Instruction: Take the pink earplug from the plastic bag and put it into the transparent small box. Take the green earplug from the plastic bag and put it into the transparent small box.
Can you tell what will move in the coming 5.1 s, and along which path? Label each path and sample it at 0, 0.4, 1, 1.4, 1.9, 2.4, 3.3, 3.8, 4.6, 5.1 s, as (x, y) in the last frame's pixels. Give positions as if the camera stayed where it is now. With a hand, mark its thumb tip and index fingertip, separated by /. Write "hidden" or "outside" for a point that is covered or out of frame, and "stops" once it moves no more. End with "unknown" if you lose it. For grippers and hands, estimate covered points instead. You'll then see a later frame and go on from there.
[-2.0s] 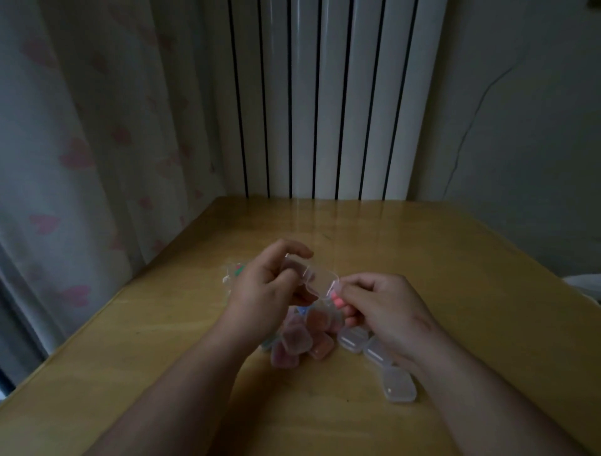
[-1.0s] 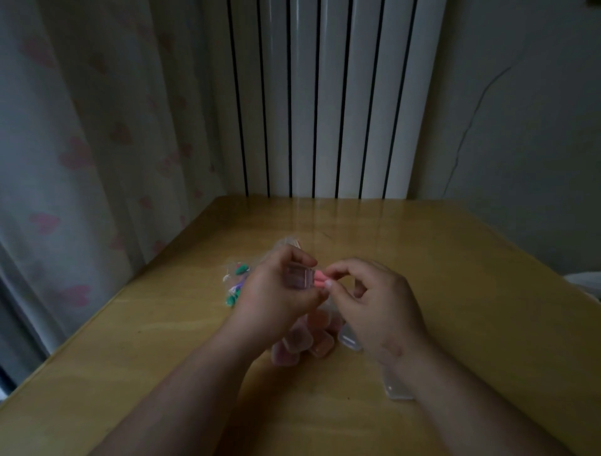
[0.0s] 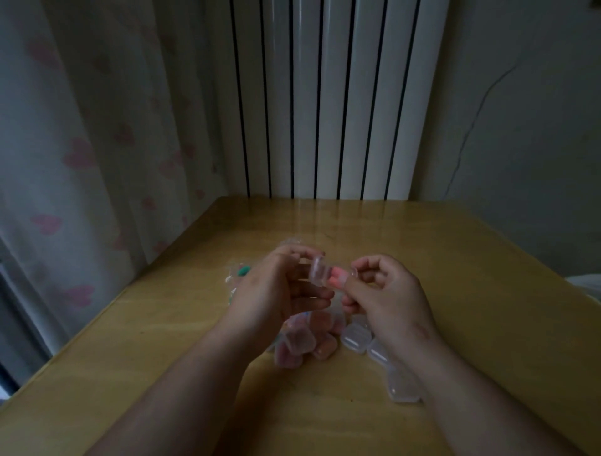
pair of pink earplugs: (338, 277) (333, 277) (336, 371) (331, 363) stops
small transparent box: (329, 274) (333, 276) (336, 369) (331, 363) stops
clear plastic bag of earplugs: (241, 275) (241, 275) (241, 275) (241, 275) (260, 267) (294, 245) (300, 259) (300, 263) (259, 269) (255, 280)
pair of green earplugs: hidden hidden hidden hidden hidden hidden hidden (316, 275) (337, 258) (333, 274)
left hand: (297, 262)/(321, 259) (322, 281)/(320, 254) (277, 268)/(284, 252) (244, 269)/(232, 246) (249, 268)/(239, 275) (284, 274)/(284, 243) (304, 273)/(292, 238) (308, 276)/(293, 238) (259, 267)/(243, 261) (275, 252)/(264, 247)
right hand: (332, 273)/(347, 267) (334, 267)/(329, 268) (329, 362)/(334, 347) (327, 278)/(325, 280) (284, 275)/(285, 276) (336, 243)/(328, 247) (327, 256)/(317, 264) (314, 271)/(313, 279) (339, 257)/(329, 248) (337, 269)/(325, 262)

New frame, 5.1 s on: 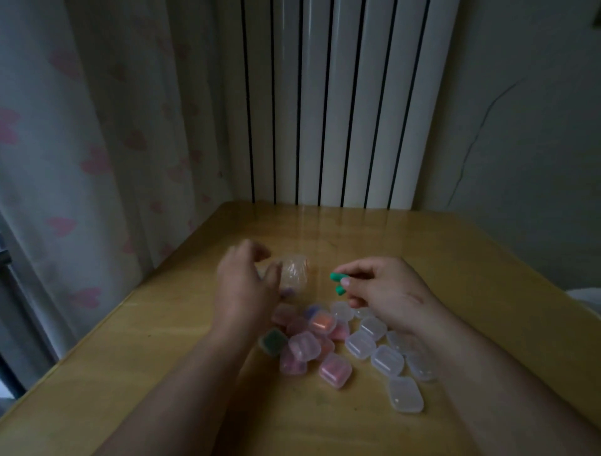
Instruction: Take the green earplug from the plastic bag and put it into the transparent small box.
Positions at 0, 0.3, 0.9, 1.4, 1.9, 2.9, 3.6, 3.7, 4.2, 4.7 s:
pair of green earplugs: (339, 283) (339, 296) (334, 292) (340, 294) (366, 287) (353, 298) (343, 311) (344, 310) (343, 310) (342, 304)
small transparent box: (406, 395) (406, 395) (406, 395) (406, 395) (406, 395) (338, 307) (338, 296) (338, 293) (320, 287) (326, 283)
left hand: (283, 260)/(272, 254) (334, 290)/(340, 280) (320, 290)/(325, 280) (333, 287)/(330, 287) (378, 335)/(381, 335) (341, 315)/(346, 286) (335, 304)/(340, 281) (335, 303)/(341, 280) (330, 304)/(327, 275) (331, 292)/(331, 272)
right hand: (343, 278)/(332, 271) (343, 294)/(349, 280) (345, 299)/(350, 292) (342, 303)/(345, 282) (369, 284)/(370, 281) (360, 295)/(353, 291) (341, 303)/(339, 293) (340, 299)/(338, 292) (347, 297)/(336, 300) (339, 288)/(333, 294)

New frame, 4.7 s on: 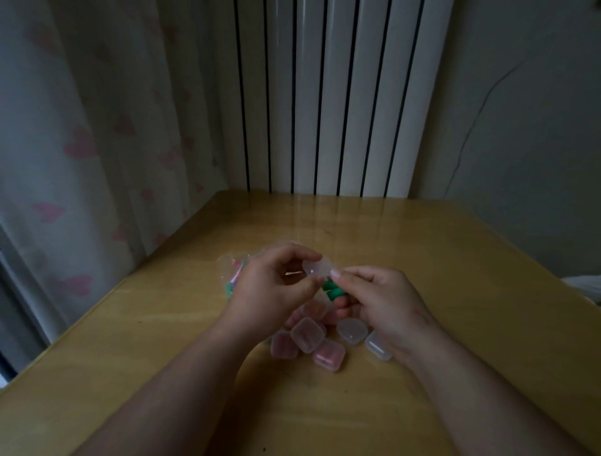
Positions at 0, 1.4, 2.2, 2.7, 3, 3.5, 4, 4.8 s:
pair of green earplugs: (333, 289) (334, 294) (328, 307) (346, 276) (333, 288) (334, 297) (332, 300) (336, 296)
small transparent box: (317, 268) (331, 276) (311, 285) (320, 273) (317, 269) (321, 269) (317, 280) (321, 277)
left hand: (322, 277)/(322, 256) (334, 287)/(331, 267) (316, 296)/(324, 235) (325, 279)/(315, 267) (316, 280)/(313, 263) (329, 282)/(319, 242) (323, 289)/(328, 253) (324, 287)/(316, 274)
right hand: (330, 272)/(324, 279) (326, 279)/(328, 276) (320, 288)/(311, 266) (333, 276)/(325, 260) (332, 277)/(327, 278) (329, 277)/(319, 288) (326, 280)/(318, 292) (326, 280)/(322, 286)

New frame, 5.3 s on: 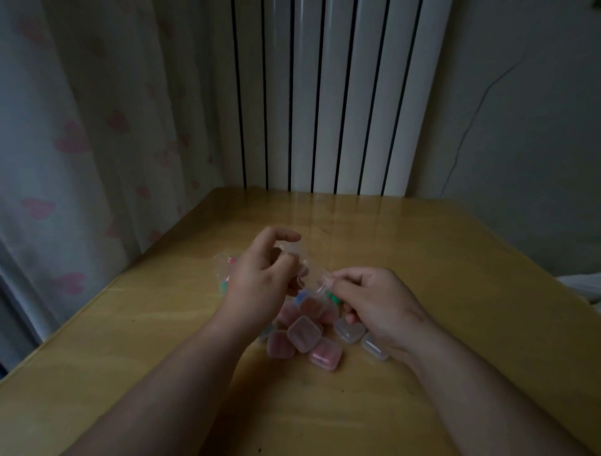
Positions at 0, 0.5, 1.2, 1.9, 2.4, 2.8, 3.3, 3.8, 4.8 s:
clear plastic bag of earplugs: (229, 269) (229, 269) (229, 269) (229, 269) (229, 269) (229, 269) (229, 269) (260, 265) (312, 254)
pair of green earplugs: (334, 299) (340, 281) (323, 272) (329, 277) (330, 268) (320, 277) (284, 315) stops
small transparent box: (311, 277) (312, 276) (306, 273) (313, 268) (329, 267) (319, 276) (284, 314) stops
left hand: (290, 249)/(299, 236) (315, 293)/(321, 260) (325, 290)/(322, 254) (320, 291)/(326, 238) (316, 273)/(324, 256) (310, 276)/(315, 261) (282, 297)/(296, 288) (234, 246)/(211, 256) (306, 259)/(296, 247)
right hand: (322, 276)/(317, 283) (337, 266)/(339, 265) (323, 275)/(328, 273) (333, 272)/(343, 264) (343, 259)/(334, 257) (326, 266)/(324, 262) (331, 273)/(328, 273) (328, 280)/(323, 277) (347, 256)/(332, 260)

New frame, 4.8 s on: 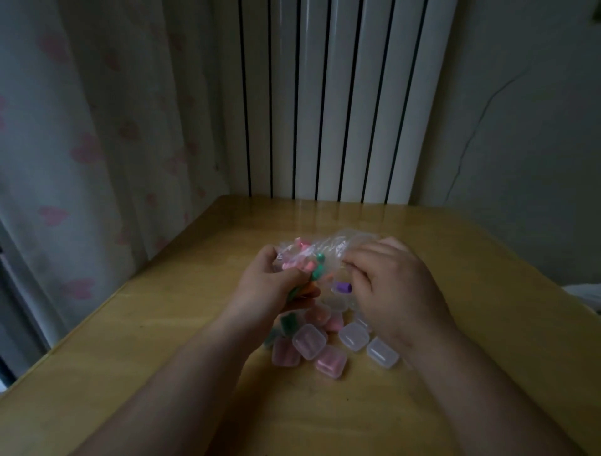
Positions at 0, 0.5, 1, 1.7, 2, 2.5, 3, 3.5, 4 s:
clear plastic bag of earplugs: (319, 263) (321, 271) (318, 271) (319, 271) (324, 275) (327, 271) (284, 277) (244, 282) (244, 282)
pair of green earplugs: (318, 268) (325, 279) (323, 277) (325, 278) (336, 264) (344, 255) (341, 280) (339, 273) (341, 283)
left hand: (311, 267)/(302, 255) (317, 280)/(311, 260) (316, 280)/(310, 259) (315, 279)/(307, 257) (309, 273)/(294, 226) (308, 273)/(308, 271) (276, 286)/(267, 281) (336, 281)/(338, 273) (336, 280)/(330, 276)
right hand: (352, 265)/(337, 268) (328, 284)/(331, 290) (318, 280)/(310, 262) (318, 288)/(323, 278) (334, 270)/(342, 262) (343, 262)/(346, 248) (343, 283)/(343, 273) (342, 277)/(341, 268) (333, 297)/(344, 275)

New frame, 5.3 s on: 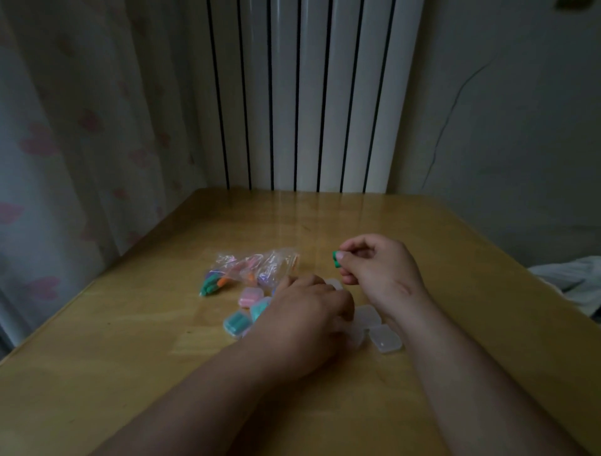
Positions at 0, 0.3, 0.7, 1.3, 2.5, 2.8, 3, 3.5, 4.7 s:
pair of green earplugs: (337, 259) (326, 268) (312, 289) (321, 268) (313, 277) (307, 283) (305, 290) (307, 286) (323, 255)
small transparent box: (352, 334) (304, 276) (294, 269) (295, 267) (292, 257) (292, 260) (285, 268) (293, 260) (279, 264)
left hand: (356, 332)/(353, 310) (311, 291)/(312, 263) (294, 284)/(293, 250) (303, 280)/(299, 255) (294, 275)/(291, 250) (302, 270)/(290, 251) (298, 279)/(302, 243) (297, 272)/(294, 250) (294, 271)/(292, 243)
right hand: (337, 254)/(338, 252) (329, 260)/(322, 258) (300, 274)/(303, 268) (297, 279)/(307, 260) (311, 259)/(302, 267) (303, 264)/(298, 266) (297, 271)/(296, 267) (300, 261)/(291, 274) (328, 255)/(320, 244)

